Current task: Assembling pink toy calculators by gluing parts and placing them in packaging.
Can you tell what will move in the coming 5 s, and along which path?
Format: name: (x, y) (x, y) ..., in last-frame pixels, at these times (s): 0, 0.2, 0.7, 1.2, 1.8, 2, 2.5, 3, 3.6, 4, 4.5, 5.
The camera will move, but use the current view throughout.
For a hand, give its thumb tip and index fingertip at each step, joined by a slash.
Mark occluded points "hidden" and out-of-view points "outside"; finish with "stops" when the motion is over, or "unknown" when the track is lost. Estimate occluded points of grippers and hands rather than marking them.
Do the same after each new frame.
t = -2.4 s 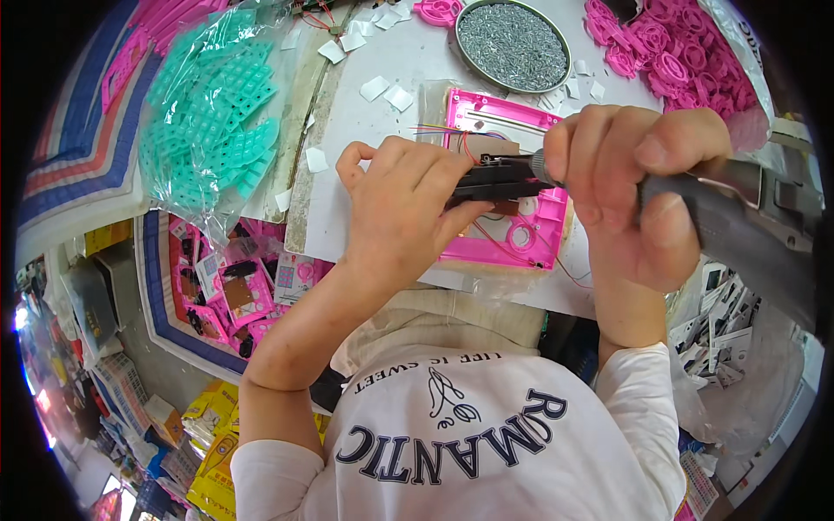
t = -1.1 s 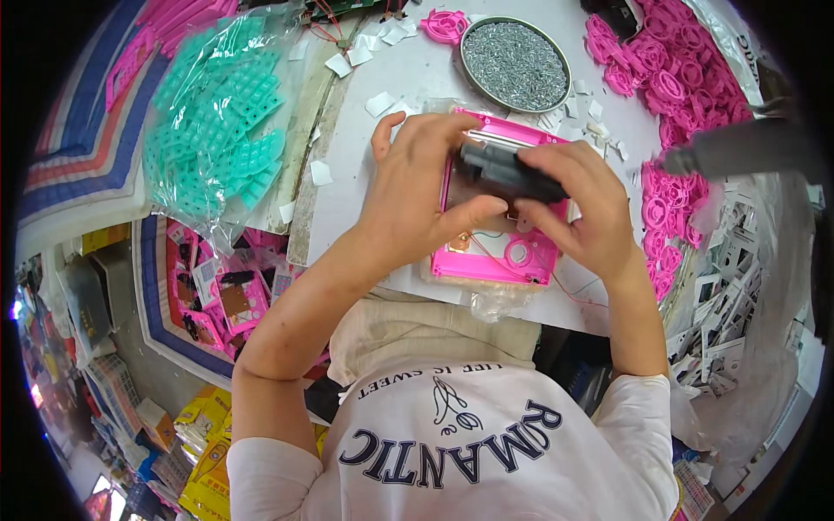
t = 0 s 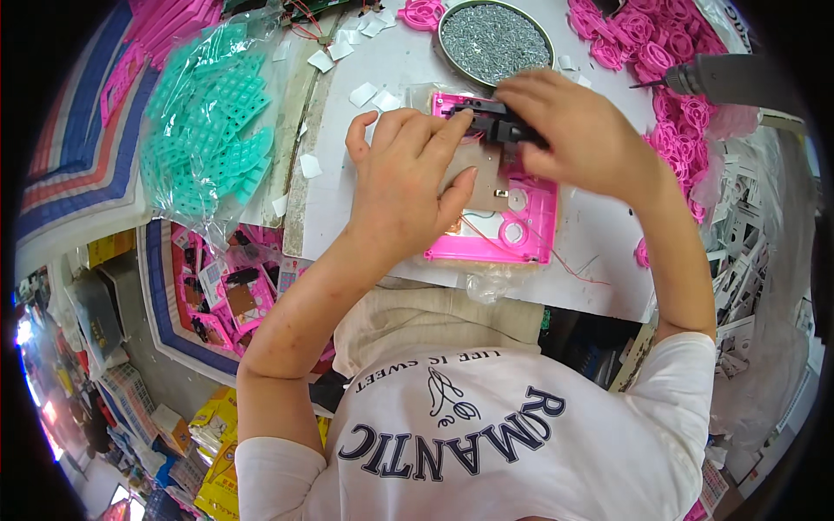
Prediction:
gray electric screwdriver: (732, 78) (732, 78) (708, 102) (717, 97) (731, 165) (726, 185) (727, 132) (686, 80) hidden hidden hidden hidden
black plastic roller mechanism: (502, 122) (497, 120) (501, 121) (501, 121) (501, 121) (501, 121) (517, 127) (520, 134) (204, 341) hidden hidden hidden
pink toy panel with circuit board: (495, 185) (495, 185) (495, 185) (495, 185) (495, 185) (495, 185) (495, 185) (495, 185) (236, 363) hidden hidden hidden
pink round dial knob: hidden hidden hidden hidden hidden hidden hidden hidden (638, 107) (617, 171) (515, 198) (518, 186)
left hand: (466, 175)/(466, 122) (465, 176)/(468, 126) (487, 49)/(490, 47) (500, 46)/(490, 36) (534, 142)/(537, 137) (532, 181)/(534, 175) (509, 145)/(516, 115) (505, 144)/(516, 109) (213, 358)/(192, 309) (517, 265)/(509, 225) (505, 232)/(507, 185) (491, 292)/(510, 230)

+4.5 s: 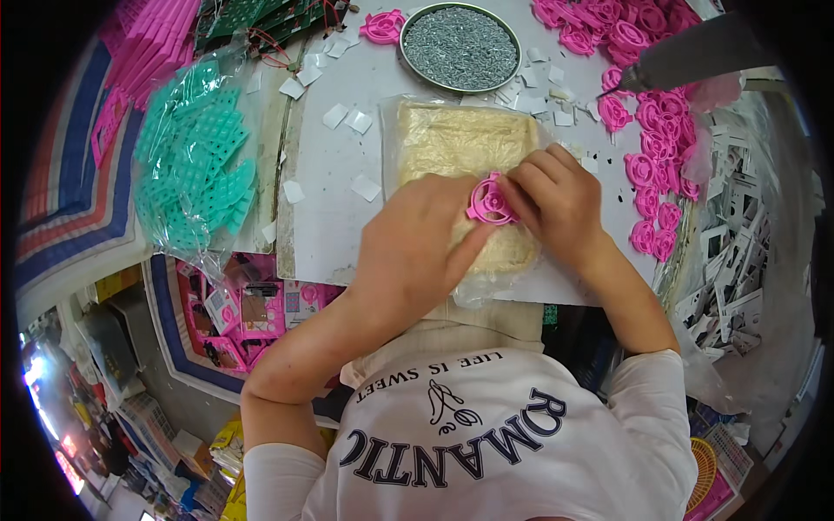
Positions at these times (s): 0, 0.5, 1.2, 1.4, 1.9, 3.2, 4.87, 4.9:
pink round dial knob: (491, 201) (491, 189) (491, 200) (517, 194) stops
pink toy front panel: hidden hidden hidden (195, 33) (450, 213) (447, 143) (450, 170) (450, 170)
white printed faceplate: hidden hidden hidden hidden hidden (433, 187) (414, 205) (414, 205)
left hand: (484, 236)/(480, 189) (478, 296)/(491, 233) unknown
right hand: (504, 188)/(523, 189) (504, 222)/(502, 204) (505, 230)/(513, 208) (508, 286)/(510, 166) (674, 197)/(678, 169) (500, 171)/(482, 116) (462, 239)/(470, 145) (460, 240)/(470, 146)

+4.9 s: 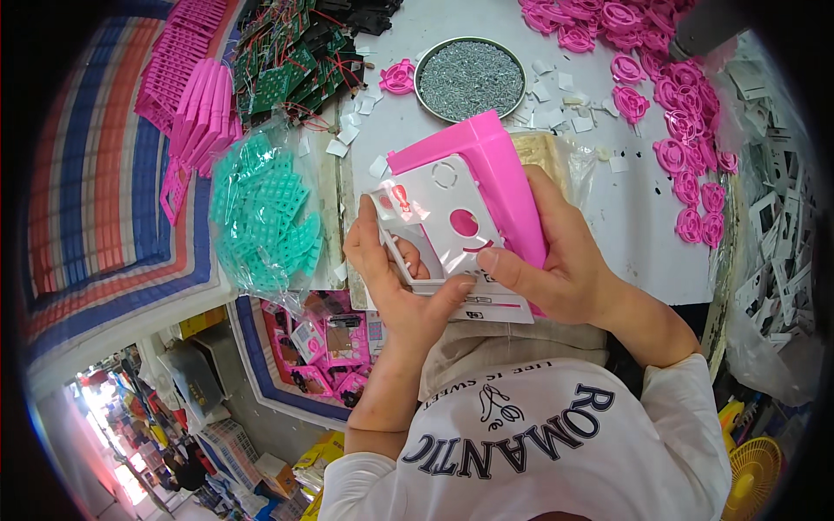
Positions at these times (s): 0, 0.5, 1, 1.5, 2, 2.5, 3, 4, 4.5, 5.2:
pink toy front panel: (476, 202) (465, 204) (457, 215) (463, 235) (416, 202) (429, 205) (429, 169) (500, 211) stops
white printed faceplate: (450, 237) (452, 236) (448, 245) (450, 261) (407, 227) (429, 224) (437, 189) (489, 194) (490, 168) (489, 168)
left hand: (473, 276)/(361, 203) (475, 277)/(358, 211) (466, 287)/(367, 208) (467, 293)/(373, 220) (345, 247)/(349, 210) (343, 219)/(372, 200) (321, 174)/(363, 172) (416, 228)/(457, 194) (503, 269)/(517, 227) (504, 266)/(517, 227)
right hand: (485, 263)/(486, 178) (486, 275)/(477, 167) (483, 277)/(470, 185) (486, 277)/(459, 191) (490, 287)/(468, 217) (509, 282)/(490, 229) (524, 249)/(506, 194) (540, 216)/(513, 154) (545, 219)/(526, 163) (606, 150)/(600, 136)

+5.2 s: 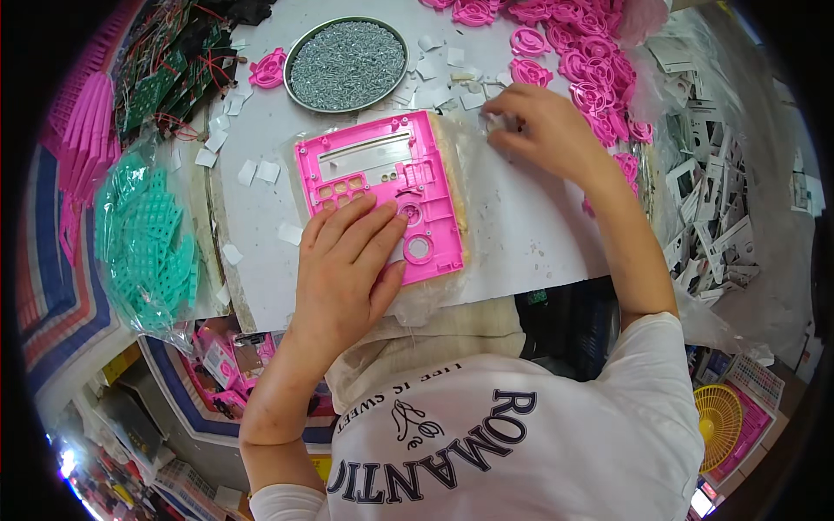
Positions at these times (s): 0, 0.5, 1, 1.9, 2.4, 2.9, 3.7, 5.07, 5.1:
gray electric screwdriver: (652, 18) (652, 18) (652, 18) outside (469, 267) (445, 239) (578, 141) hidden hidden
small white round disc: (491, 115) (441, 247) (429, 234) (412, 214) stops
teal rubber keypad: hidden hidden hidden hidden hidden hidden hidden (395, 267) (394, 246)
left hand: (393, 265)/(402, 220) (434, 261)/(428, 275) (388, 239)/(372, 205) (357, 52)/(341, 62) (421, 261)/(421, 254) (419, 246)/(408, 222) (339, 200)/(327, 176) (385, 338)/(313, 273) (378, 332)/(304, 265)
right hand: (503, 126)/(497, 113) (449, 242)/(437, 225) (425, 197)/(421, 182) unknown

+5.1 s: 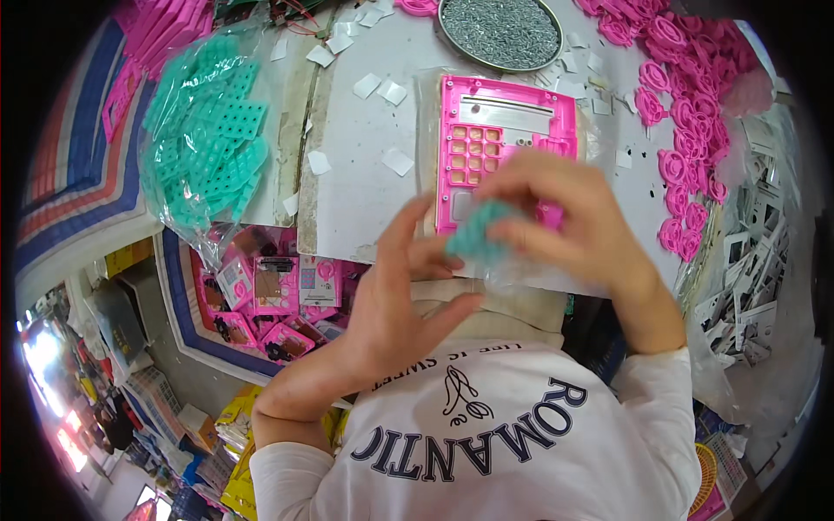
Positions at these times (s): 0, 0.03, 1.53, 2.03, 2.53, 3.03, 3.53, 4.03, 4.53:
teal rubber keypad: (480, 232) (484, 212) (481, 158) (448, 149) (448, 149) (448, 149) hidden hidden hidden
pink toy front panel: hidden hidden hidden (536, 143) (396, 153) (400, 148) (545, 120) (503, 157) (499, 146)
white printed faceplate: hidden hidden hidden hidden hidden (777, 267) (641, 243) (448, 191) (466, 164)
right hand: (497, 241)/(482, 199) (495, 215)/(478, 176) (487, 252)/(481, 131) (591, 200)/(533, 140) (759, 226)/(768, 229) (786, 260)/(788, 267) (730, 234)/(693, 211) (528, 185)/(572, 63) (547, 192)/(536, 121)

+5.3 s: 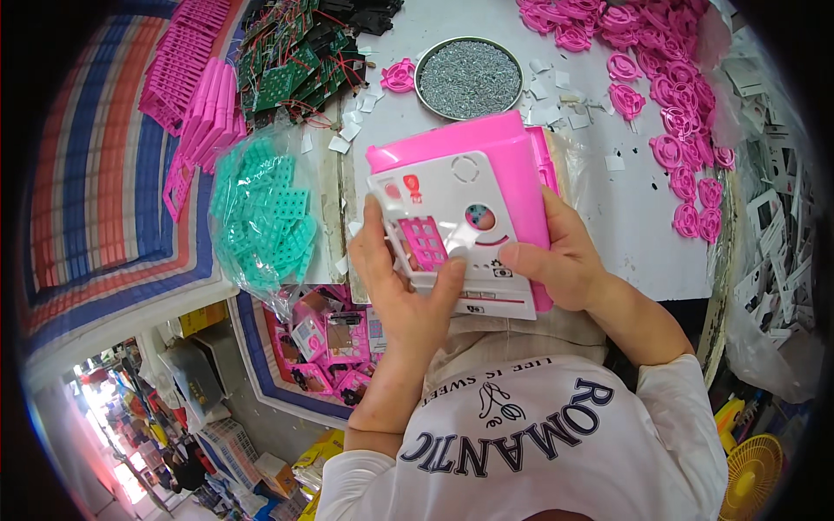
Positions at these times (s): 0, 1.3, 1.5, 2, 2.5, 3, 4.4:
pink toy front panel: (467, 202) (449, 202) (446, 202) (458, 190) (453, 184) (494, 202) (245, 213)
white printed faceplate: (452, 234) (440, 225) (440, 224) (453, 205) (454, 209) (490, 170) (228, 201)
left hand: (456, 255)/(366, 197) (348, 195)/(386, 194) (353, 201)/(391, 202) (396, 244)/(420, 232) (348, 181)/(366, 160) (425, 267)/(447, 234) (256, 276)/(251, 250)
right hand: (499, 249)/(481, 180) (512, 266)/(495, 218) (513, 264)/(493, 211) (518, 247)/(499, 193) (535, 245)/(514, 185) (568, 212)/(542, 163) (672, 134)/(655, 106)

